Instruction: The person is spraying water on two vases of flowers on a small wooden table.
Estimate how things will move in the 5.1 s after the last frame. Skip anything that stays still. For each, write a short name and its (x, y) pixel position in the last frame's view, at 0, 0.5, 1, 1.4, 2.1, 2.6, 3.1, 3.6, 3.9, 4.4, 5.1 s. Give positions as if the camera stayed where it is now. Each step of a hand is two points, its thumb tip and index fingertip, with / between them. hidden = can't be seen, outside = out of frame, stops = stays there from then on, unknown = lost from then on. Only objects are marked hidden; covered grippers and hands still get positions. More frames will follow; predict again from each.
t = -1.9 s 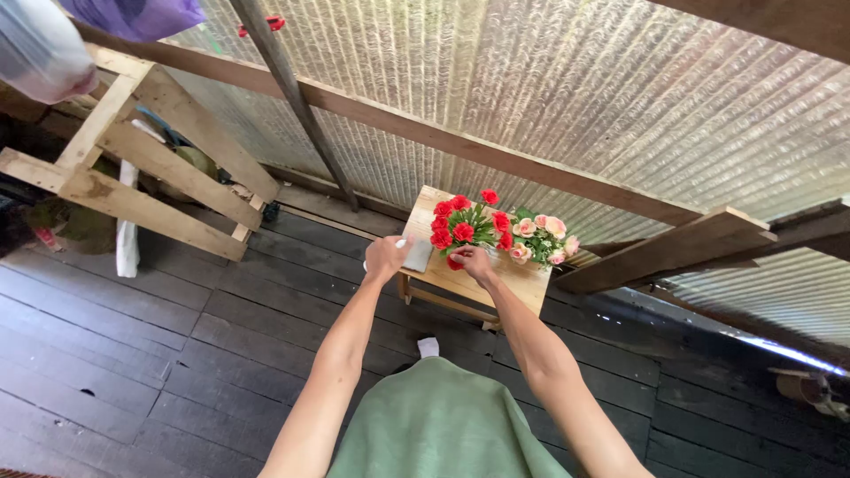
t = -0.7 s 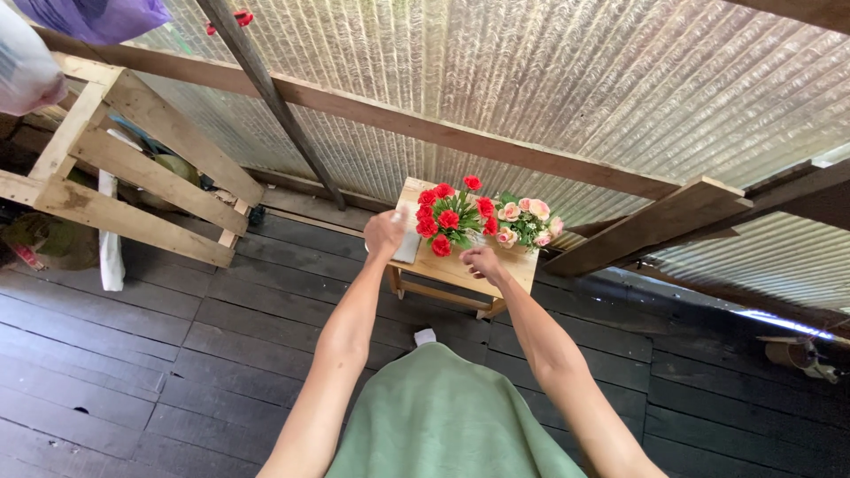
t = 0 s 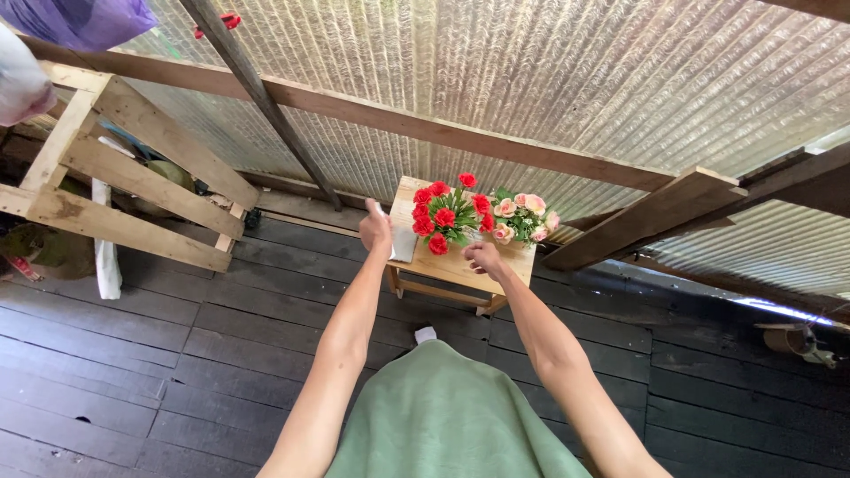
small white spray bottle: (380, 223) (388, 230) (393, 246) (387, 238) (391, 228) (389, 243) (392, 227) (398, 219) (405, 218) (391, 221) (393, 227)
left hand: (371, 199)/(392, 221) (396, 207)/(399, 226) (425, 232)/(413, 242) (393, 214)/(394, 229) (392, 208)/(403, 228) (427, 238)/(405, 244) (419, 212)/(412, 219) (409, 205)/(408, 219) (433, 203)/(426, 214) (384, 197)/(406, 219) (387, 199)/(405, 223)

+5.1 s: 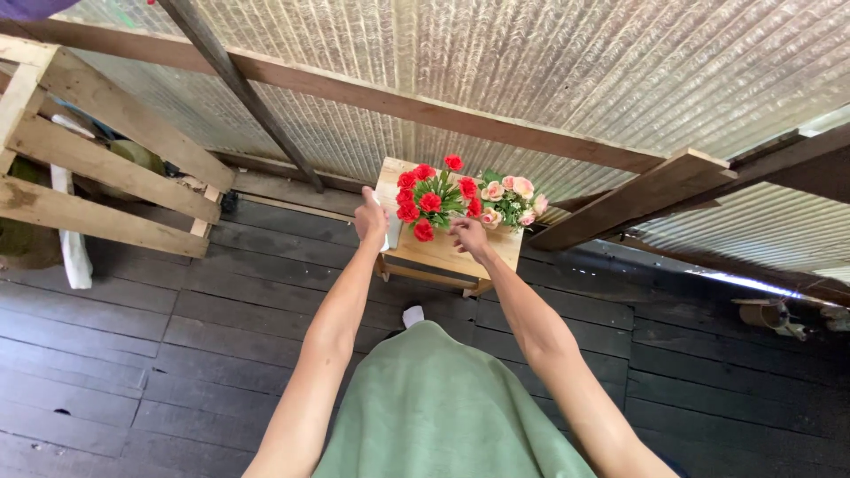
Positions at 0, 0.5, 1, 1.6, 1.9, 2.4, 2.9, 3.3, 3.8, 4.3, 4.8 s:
small white spray bottle: (377, 215) (391, 218) (407, 237) (409, 257) (423, 269) (423, 271) (432, 273) (442, 266) (447, 262) (450, 264) (472, 259)
left hand: (370, 186)/(389, 210) (410, 209)/(405, 214) (425, 230)/(413, 238) (409, 270)/(409, 255) (430, 280)/(423, 263) (430, 286)/(424, 266) (437, 285)/(434, 268) (447, 278)/(443, 260) (450, 275)/(448, 256) (438, 277)/(441, 264) (399, 256)/(399, 256)
right hand: (449, 228)/(449, 224) (462, 241)/(461, 237) (464, 259)/(462, 256) (468, 276)/(468, 274) (470, 279)/(471, 277) (471, 282)/(470, 280) (474, 287)/(472, 285) (472, 285)/(469, 279) (461, 278)/(462, 268) (445, 274)/(454, 259) (464, 267)/(477, 258)

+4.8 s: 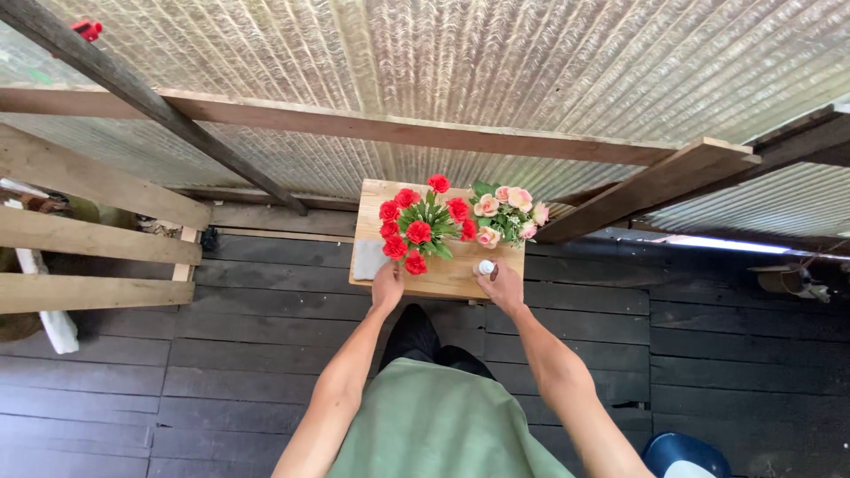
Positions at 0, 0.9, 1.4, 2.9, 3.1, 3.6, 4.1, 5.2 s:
vase of red flowers: (425, 224) (420, 216) (402, 198) (392, 197) stops
left hand: (400, 271)/(401, 271) (371, 223)/(384, 237) (355, 207)/(373, 212) (393, 273)/(378, 258) (390, 267)/(375, 261) (415, 272)/(415, 269) (433, 259)/(435, 260) (468, 210)/(485, 219)
right hand: (475, 275)/(488, 262) (449, 233)/(440, 235) (432, 217)/(425, 216) (439, 254)/(434, 244) (454, 253)/(450, 243) (498, 271)/(496, 262) (527, 258)/(529, 251) (520, 247)/(521, 233)

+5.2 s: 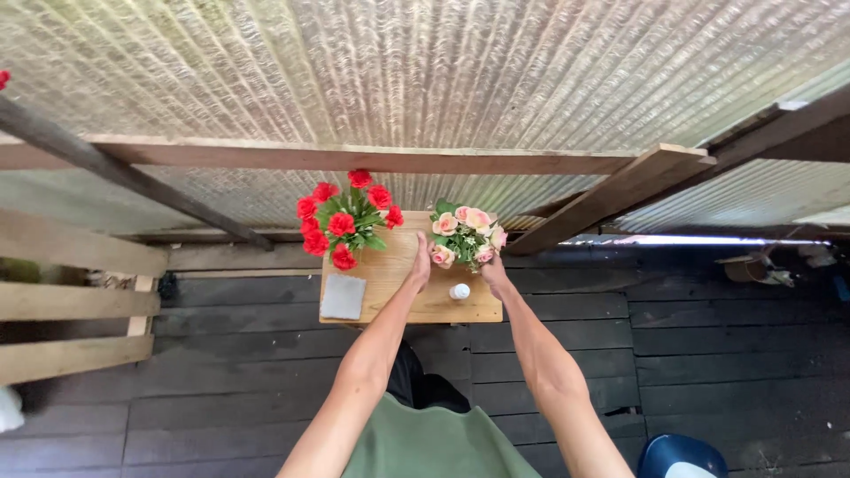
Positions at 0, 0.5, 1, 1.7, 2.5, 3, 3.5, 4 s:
small white spray bottle: (460, 292) (460, 292) (460, 292) (453, 308) (453, 318) (464, 305) (458, 310) (462, 324)
vase of pink roses: (465, 236) (446, 247) (426, 258) stops
left hand: (417, 230)/(439, 236) (399, 241)/(427, 242) (380, 269)/(395, 275) (374, 315)/(370, 313) (395, 280)/(395, 275) (392, 278)/(396, 272) (386, 280)/(392, 273) (381, 266)/(388, 257)
right hand: (478, 262)/(478, 247) (458, 281)/(455, 260) (450, 312)/(465, 295) (444, 314)/(455, 303) (440, 296)/(441, 306) (455, 271)/(447, 301) (443, 281)/(440, 310) (442, 295)/(443, 324)

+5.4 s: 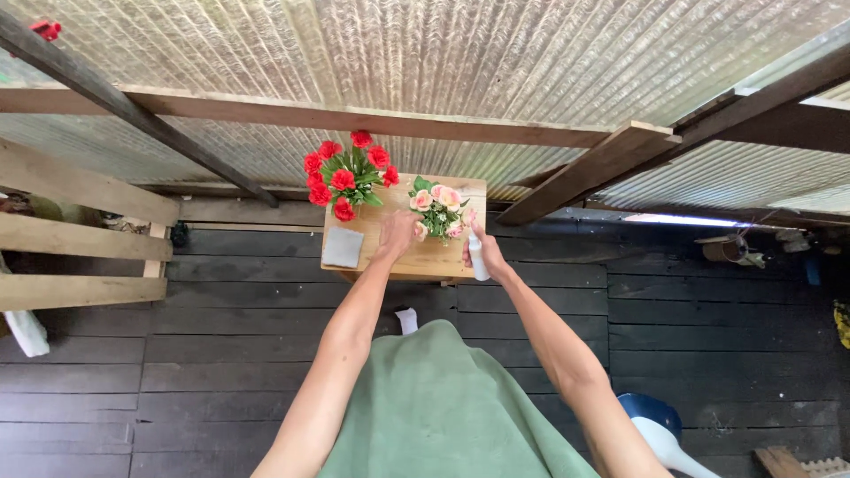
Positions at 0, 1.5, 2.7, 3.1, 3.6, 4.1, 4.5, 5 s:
small white spray bottle: (477, 258) (457, 259) (461, 257) (459, 252) (452, 248) (453, 238) (451, 242) (474, 254)
left hand: (412, 222)/(424, 222) (415, 234)/(410, 230) (420, 233)/(413, 229) (419, 237)/(415, 233) (415, 239)/(411, 233) (401, 238)/(398, 233) (404, 233)/(401, 227) (395, 224)/(391, 219)
right hand: (469, 222)/(462, 249) (442, 226)/(438, 254) (440, 224)/(442, 252) (445, 225)/(445, 249) (436, 233)/(442, 258) (438, 220)/(439, 245) (434, 227)/(439, 252) (450, 223)/(458, 251)

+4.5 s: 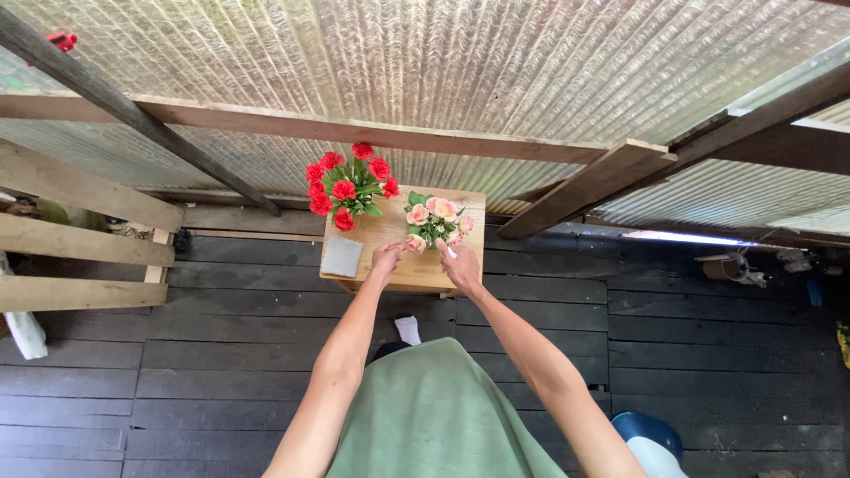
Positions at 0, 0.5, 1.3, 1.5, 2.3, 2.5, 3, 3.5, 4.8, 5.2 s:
small white spray bottle: (452, 256) (474, 268) (471, 234) (470, 234) (484, 252) (482, 254) (477, 253) (478, 243) (469, 263) (476, 252)
left hand: (405, 245)/(403, 239) (396, 236)/(393, 231) (417, 217)/(418, 213) (418, 214)/(419, 211) (436, 217)/(432, 215) (436, 216)/(433, 214) (436, 218)/(431, 219) (430, 217)/(427, 218) (400, 223)/(400, 222) (418, 228)/(418, 228)
right hand: (435, 241)/(439, 265) (451, 237)/(458, 265) (466, 214)/(459, 240) (462, 214)/(456, 239) (481, 217)/(472, 242) (479, 218)/(469, 244) (473, 221)/(465, 245) (476, 208)/(467, 231) (443, 239)/(448, 259) (469, 220)/(462, 240)

